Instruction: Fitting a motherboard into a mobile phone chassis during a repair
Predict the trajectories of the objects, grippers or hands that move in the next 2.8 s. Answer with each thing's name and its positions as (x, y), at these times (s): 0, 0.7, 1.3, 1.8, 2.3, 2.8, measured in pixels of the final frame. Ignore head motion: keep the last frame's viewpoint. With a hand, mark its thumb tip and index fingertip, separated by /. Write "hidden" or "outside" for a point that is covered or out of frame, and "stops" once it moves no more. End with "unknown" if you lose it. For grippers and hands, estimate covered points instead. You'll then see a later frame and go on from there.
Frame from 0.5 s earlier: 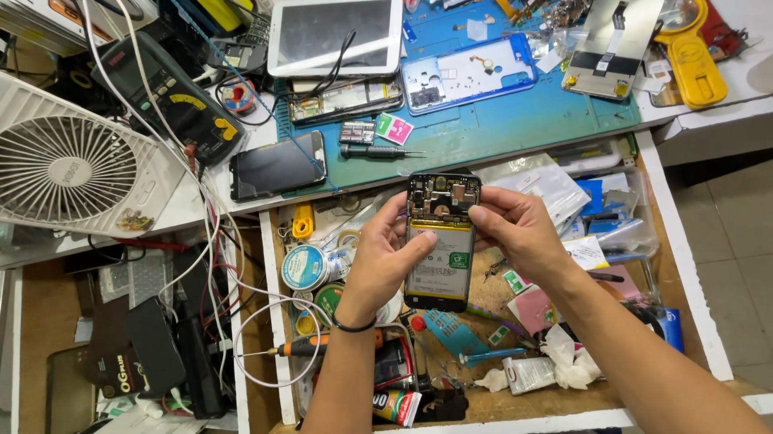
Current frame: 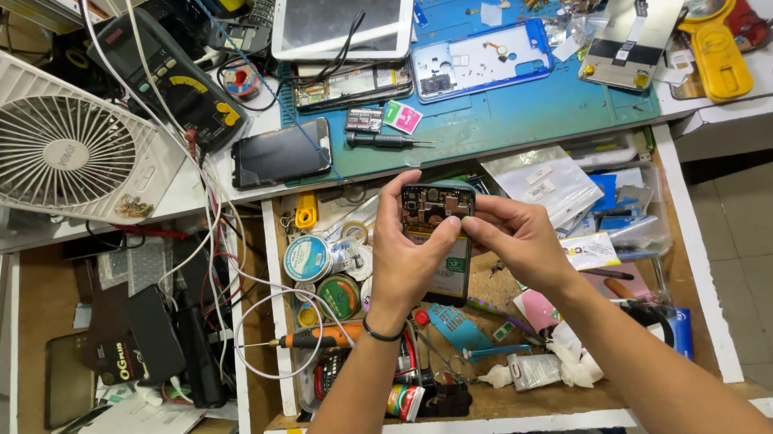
opened black phone with exposed motherboard and battery: (437, 245) (433, 247) (435, 248) (453, 227) stops
left hand: (455, 224)/(417, 171) (456, 226)/(416, 184) (457, 226)/(419, 189) (470, 263)/(423, 162) (461, 259)/(427, 162) (460, 260)/(428, 163)
right hand: (467, 221)/(457, 201) (467, 240)/(454, 214) (467, 241)/(453, 213) (489, 198)/(478, 178) (507, 194)/(483, 180) (503, 198)/(483, 184)

